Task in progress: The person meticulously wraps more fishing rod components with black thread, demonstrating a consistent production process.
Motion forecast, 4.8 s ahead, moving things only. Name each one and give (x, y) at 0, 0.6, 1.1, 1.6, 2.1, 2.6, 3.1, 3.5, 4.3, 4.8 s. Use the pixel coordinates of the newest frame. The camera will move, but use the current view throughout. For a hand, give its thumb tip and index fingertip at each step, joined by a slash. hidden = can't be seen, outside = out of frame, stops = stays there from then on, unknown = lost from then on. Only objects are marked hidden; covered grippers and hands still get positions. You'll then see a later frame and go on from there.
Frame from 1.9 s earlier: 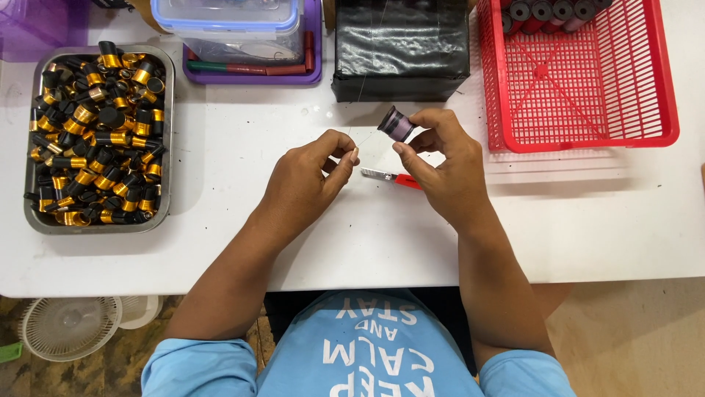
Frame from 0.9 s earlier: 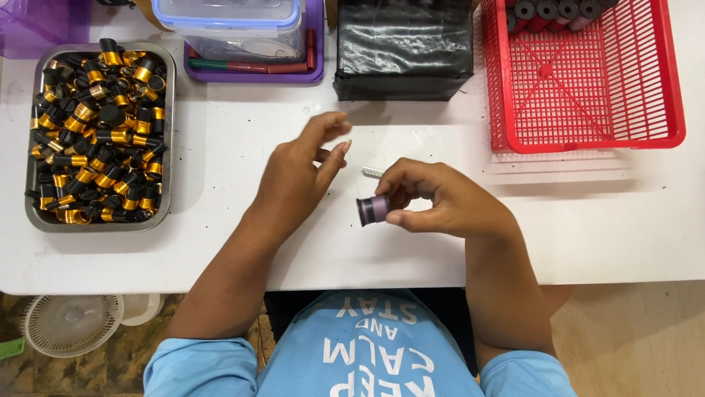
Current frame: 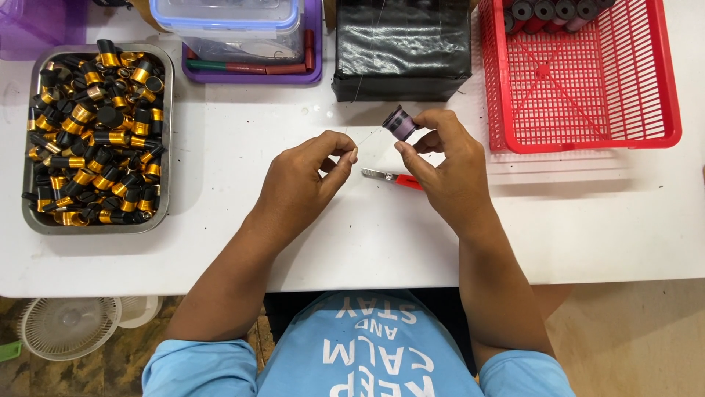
purple and black thread-wrapped cylindrical component: (400, 124) (398, 135) (376, 216) (387, 143) (398, 127) (396, 130) (398, 142) (391, 186) (400, 125) (406, 121)
left hand: (351, 155)/(352, 153) (352, 158)/(355, 135) (344, 148)/(348, 126) (347, 151)/(350, 148) (350, 157)/(352, 153) (353, 156)/(355, 143) (351, 158)/(355, 138) (346, 157)/(353, 134) (354, 156)/(353, 156) (352, 155)/(354, 142)
right hand: (399, 144)/(415, 123) (406, 154)/(415, 129) (390, 225)/(381, 200) (387, 165)/(398, 140) (396, 147)/(412, 125) (400, 153)/(414, 127) (407, 161)/(414, 134) (408, 194)/(400, 167) (400, 146)/(416, 123) (407, 141)/(424, 119)

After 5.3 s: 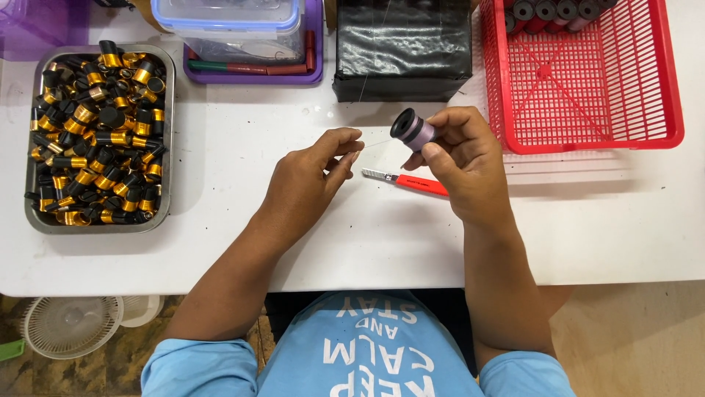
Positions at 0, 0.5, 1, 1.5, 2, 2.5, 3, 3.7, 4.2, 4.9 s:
purple and black thread-wrapped cylindrical component: (413, 130) (376, 204) (392, 133) (399, 131) (380, 191) (384, 147) (393, 132) (416, 126) (410, 149) (390, 142)
left hand: (351, 156)/(355, 136) (345, 144)/(347, 125) (353, 156)/(353, 153) (352, 157)/(356, 142) (346, 153)/(356, 132) (346, 149)/(347, 144) (351, 154)/(352, 149) (347, 156)/(352, 137) (346, 157)/(354, 137) (344, 149)/(348, 144)
right hand: (427, 145)/(432, 122) (392, 211)/(382, 188) (394, 153)/(405, 130) (405, 152)/(419, 127) (395, 203)/(388, 175) (390, 169)/(395, 144) (396, 152)/(407, 129) (427, 147)/(438, 122) (428, 165)/(425, 135) (394, 163)/(402, 138)

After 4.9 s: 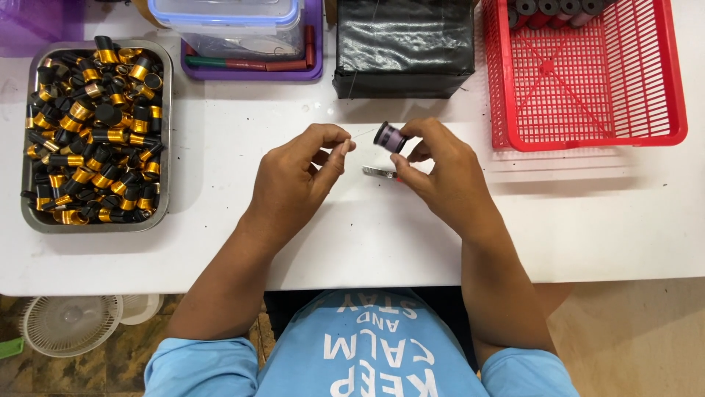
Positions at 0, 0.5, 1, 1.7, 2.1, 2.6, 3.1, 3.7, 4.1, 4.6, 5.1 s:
purple and black thread-wrapped cylindrical component: (391, 139) (407, 119) (408, 127) (370, 213) (388, 141) (400, 124) (407, 123) (401, 165) (376, 166) (396, 129) (403, 125)
left hand: (344, 146)/(348, 141) (348, 151)/(351, 146) (347, 153)/(353, 130) (341, 140)/(338, 116) (342, 146)/(344, 142) (349, 152)/(349, 149) (351, 155)/(354, 131) (344, 152)/(353, 128) (337, 141)/(340, 135) (351, 152)/(350, 152) (352, 154)/(352, 143)
right hand: (394, 160)/(402, 135) (406, 138)/(423, 118) (418, 145)/(428, 120) (388, 219)/(376, 199) (392, 164)/(399, 137) (402, 144)/(416, 121) (416, 146)/(431, 120) (417, 179)/(416, 148) (386, 186)/(384, 157) (398, 148)/(411, 126) (408, 146)/(421, 122)

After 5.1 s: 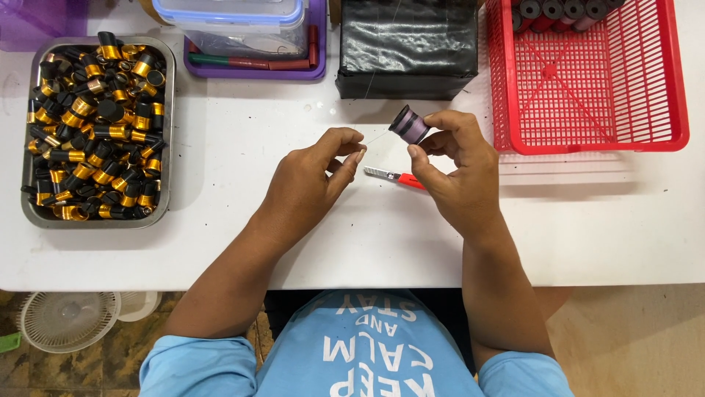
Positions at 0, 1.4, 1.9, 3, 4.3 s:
purple and black thread-wrapped cylindrical component: (410, 126) (398, 179) (380, 165) (378, 162) (415, 125)
left hand: (358, 154)/(358, 143) (348, 146)/(348, 143) (340, 139)/(342, 139) (330, 130)/(333, 133) (355, 155)/(356, 154)
right hand: (414, 147)/(428, 123) (416, 194)/(413, 164) (389, 184)/(388, 154) (392, 175)/(380, 155) (420, 145)/(435, 119)

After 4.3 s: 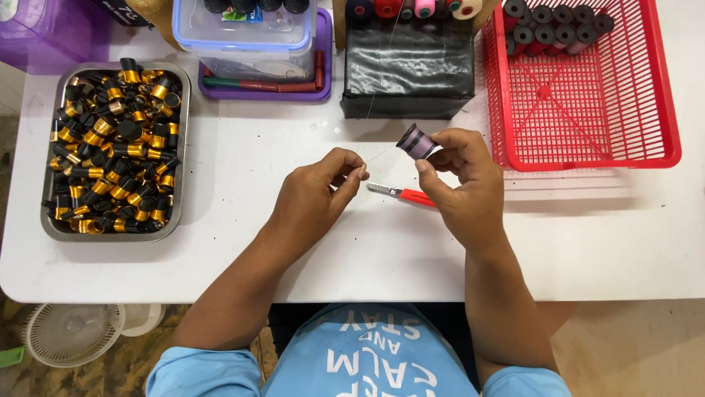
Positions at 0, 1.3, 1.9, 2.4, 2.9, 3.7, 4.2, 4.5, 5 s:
purple and black thread-wrapped cylindrical component: (416, 142) (430, 132) (435, 131) (425, 137) (424, 138) (422, 141) (403, 169) (369, 217) (395, 156)
left hand: (360, 170)/(361, 169) (347, 158)/(349, 160) (358, 170)/(359, 168) (362, 176)/(363, 175) (362, 175)/(363, 174) (363, 175)/(364, 173) (359, 174)/(361, 172) (347, 159)/(349, 159) (357, 174)/(357, 174)
right hand: (422, 161)/(436, 137) (433, 149)/(443, 130) (436, 146)/(449, 127) (434, 153)/(444, 132) (438, 152)/(442, 130) (432, 155)/(435, 132) (422, 176)/(411, 160) (382, 226)/(374, 204) (398, 176)/(406, 151)

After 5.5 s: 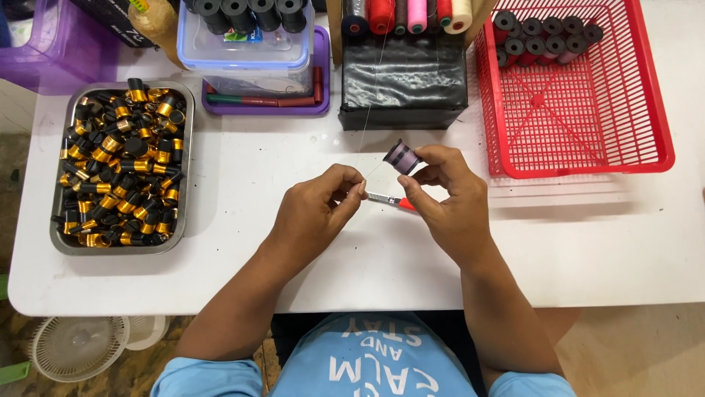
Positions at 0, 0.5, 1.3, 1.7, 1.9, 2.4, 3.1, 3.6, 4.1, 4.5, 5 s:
purple and black thread-wrapped cylindrical component: (402, 158) (402, 161) (400, 171) (391, 188) (404, 176) (435, 158) (407, 180) (409, 195) (413, 200) (411, 197) (430, 183)
left hand: (362, 188)/(361, 187) (358, 183)/(359, 180) (358, 186)/(359, 182) (352, 183)/(354, 177) (339, 189)/(350, 168) (277, 184)/(279, 156) (394, 190)/(401, 159) (396, 190)/(409, 180) (396, 192)/(404, 190) (393, 188)/(405, 189) (395, 206)/(406, 196)
right hand: (403, 178)/(418, 153) (405, 182)/(418, 157) (415, 180)/(411, 163) (405, 201)/(401, 179) (418, 186)/(417, 162) (456, 162)/(449, 146) (428, 182)/(416, 162) (397, 206)/(400, 177) (404, 206)/(408, 188) (403, 204)/(407, 185) (420, 189)/(428, 170)

